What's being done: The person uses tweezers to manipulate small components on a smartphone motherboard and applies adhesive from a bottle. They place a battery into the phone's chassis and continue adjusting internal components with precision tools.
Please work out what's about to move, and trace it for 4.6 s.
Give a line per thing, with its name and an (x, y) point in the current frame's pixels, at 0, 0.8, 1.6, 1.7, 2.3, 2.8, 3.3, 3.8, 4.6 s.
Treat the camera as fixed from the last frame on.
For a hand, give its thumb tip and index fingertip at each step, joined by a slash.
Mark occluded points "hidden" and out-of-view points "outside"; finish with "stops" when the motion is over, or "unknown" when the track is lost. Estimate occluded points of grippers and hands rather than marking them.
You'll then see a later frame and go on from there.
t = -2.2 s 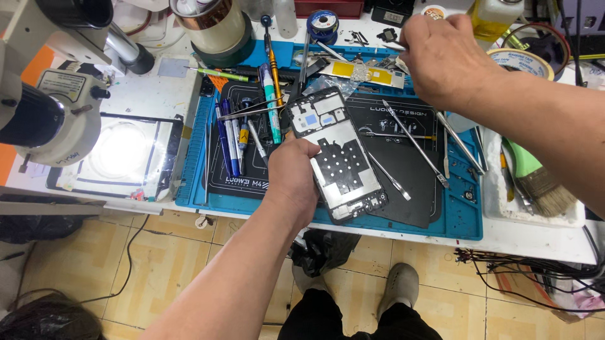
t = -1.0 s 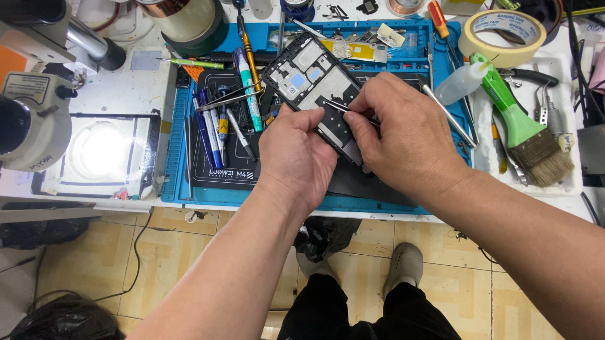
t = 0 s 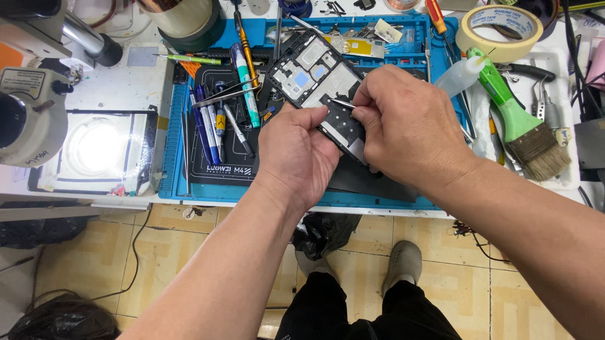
black and silver phone chassis: (326, 94) (324, 96) (331, 104) (334, 105) (333, 104) (332, 94) (336, 94) (340, 101) (347, 106)
left hand: (320, 108)/(320, 85) (308, 102)/(311, 79) (322, 107)/(324, 89) (325, 109)/(323, 95) (321, 107)/(321, 93) (329, 102)/(324, 90) (330, 106)/(330, 91) (332, 111)/(330, 103) (340, 111)/(341, 105)
right hand: (358, 111)/(366, 106) (356, 116)/(366, 100) (357, 118)/(362, 110) (360, 119)/(364, 111) (363, 118)/(368, 110) (351, 119)/(361, 111) (362, 119)/(368, 108) (370, 115)/(377, 106) (372, 121)/(377, 111)

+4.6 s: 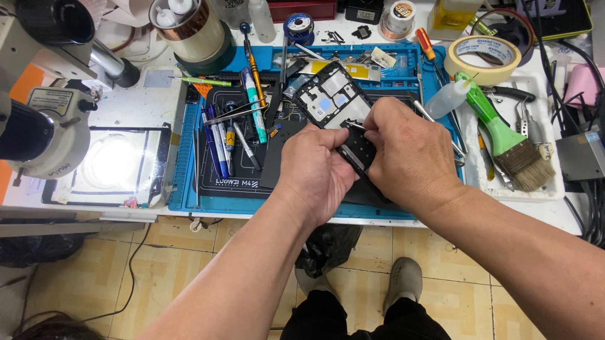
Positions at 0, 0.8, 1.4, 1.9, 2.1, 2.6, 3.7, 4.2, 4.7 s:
black and silver phone chassis: (348, 123) (354, 137) (343, 138) (347, 141) (351, 143) (348, 133) (355, 163) (349, 168) (327, 168)
metal tweezers: (358, 126) (364, 137) (365, 136) (357, 133) (361, 133) (368, 131) (361, 145) (364, 153) (420, 131)
left hand: (341, 128)/(342, 123) (345, 132)/(375, 123) (332, 134)/(358, 115) (338, 133)/(366, 123) (326, 101)/(365, 114) (319, 91)/(363, 106) (327, 105)/(364, 125) (322, 108)/(360, 132) (321, 147)/(321, 143)
right hand: (371, 137)/(377, 128) (382, 143)/(384, 138) (373, 146)/(379, 130) (370, 140)/(377, 134) (377, 136)/(379, 132) (371, 140)/(379, 128) (381, 142)/(376, 140) (381, 153)/(377, 148) (426, 143)/(425, 135)

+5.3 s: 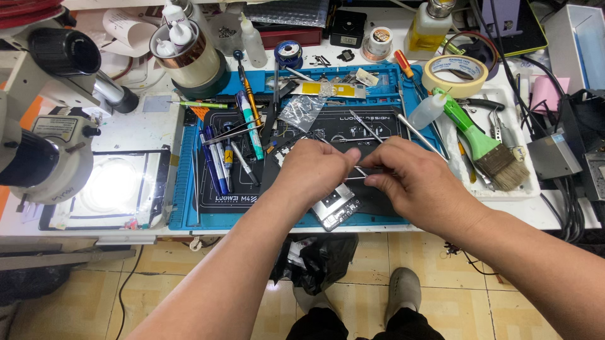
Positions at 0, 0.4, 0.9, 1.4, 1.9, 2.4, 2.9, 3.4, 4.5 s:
black and silver phone chassis: (328, 198) (328, 198) (328, 198) (328, 198) (328, 198) (336, 191) (369, 191) hidden outside
metal tweezers: (369, 170) (397, 153) (453, 176) (515, 192) (549, 231) (544, 256) (581, 289) outside outside
left hand: (356, 155)/(344, 169) (322, 127)/(315, 155) (337, 112)/(338, 104) (359, 115)/(361, 95) (315, 205)/(306, 199) (347, 194)/(280, 197) (316, 186)/(328, 186) outside outside
right hand: (370, 182)/(371, 167) (400, 162)/(403, 152) (450, 188)/(458, 173) (523, 204)/(516, 197) (534, 239)/(531, 232) (534, 267)/(525, 259) (563, 302)/(555, 292) outside outside

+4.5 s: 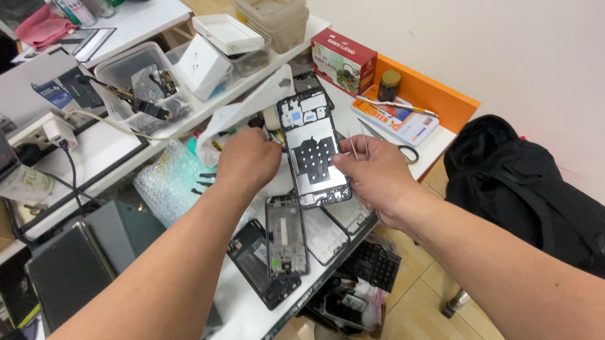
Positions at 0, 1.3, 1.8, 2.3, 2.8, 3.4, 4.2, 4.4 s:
black and silver phone chassis: (314, 149) (321, 68) (355, 61) (311, 92) (306, 97) (306, 96) (306, 103) (309, 102)
metal tweezers: (360, 150) (353, 117) (373, 141) (359, 115) (358, 116) (354, 113) (355, 117) (358, 118)
black phone battery: hidden hidden (272, 139) (250, 124) (299, 109) (305, 107) stops
left hand: (264, 148)/(264, 149) (268, 170)/(267, 157) (265, 148)/(258, 143) (236, 130)/(252, 136) (291, 115)/(287, 126) (301, 116)/(287, 130) (296, 117)/(289, 135) (297, 116)/(291, 134)
right hand: (336, 159)/(337, 151) (331, 104)/(325, 105) (340, 79)/(322, 93) (329, 102)/(331, 102) (329, 104)/(328, 103) (327, 105)/(328, 103) (331, 115)/(330, 108) (332, 115)/(330, 109)

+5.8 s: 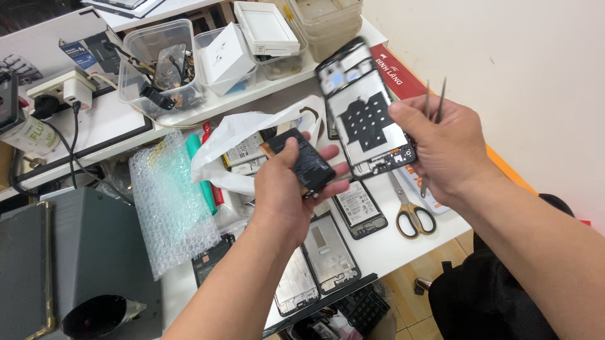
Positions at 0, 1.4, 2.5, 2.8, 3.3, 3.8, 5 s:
black and silver phone chassis: (365, 110) (387, 143) (370, 124) (377, 127) (385, 118) (360, 145) (397, 161)
metal tweezers: (432, 123) (447, 221) (425, 154) (432, 154) (434, 153) (412, 151) (442, 168)
black phone battery: (302, 161) (281, 168) (338, 195) (312, 174) (310, 169) (356, 204) (335, 208)
left hand: (291, 142)/(310, 140) (288, 126)/(295, 148) (321, 160)/(333, 175) (299, 161)/(306, 164) (293, 171)/(283, 146) (337, 144)/(344, 156) (325, 195)/(309, 182)
right hand: (396, 107)/(396, 115) (398, 145)/(373, 179) (398, 120)/(407, 130) (405, 121)/(410, 128) (407, 123)/(417, 129) (392, 141)/(384, 139) (418, 150)/(418, 158)

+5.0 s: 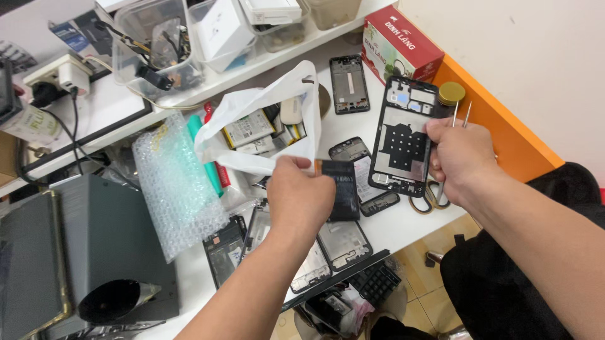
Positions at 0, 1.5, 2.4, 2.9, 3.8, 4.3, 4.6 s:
black and silver phone chassis: (405, 136) (451, 121) (339, 147) (334, 157) (335, 138) (332, 135) (335, 126)
metal tweezers: (454, 142) (416, 188) (392, 147) (385, 148) (385, 134) (384, 142) (389, 130)
black phone battery: (338, 190) (407, 109) hidden hidden hidden hidden hidden
white battery with yellow edges: hidden hidden (269, 125) (327, 138) (338, 149) (332, 144) (336, 137)
left hand: (327, 177)/(310, 163) (239, 156)/(238, 122) (249, 92)/(256, 94) (317, 118)/(308, 102) (348, 139)/(281, 104) (338, 141)/(301, 124) (328, 140)/(324, 139)
right hand: (427, 123)/(427, 131) (440, 101)/(403, 120) (360, 120)/(363, 132) (353, 119)/(359, 134) (362, 120)/(362, 128) (349, 119)/(349, 129) (351, 109)/(353, 122)

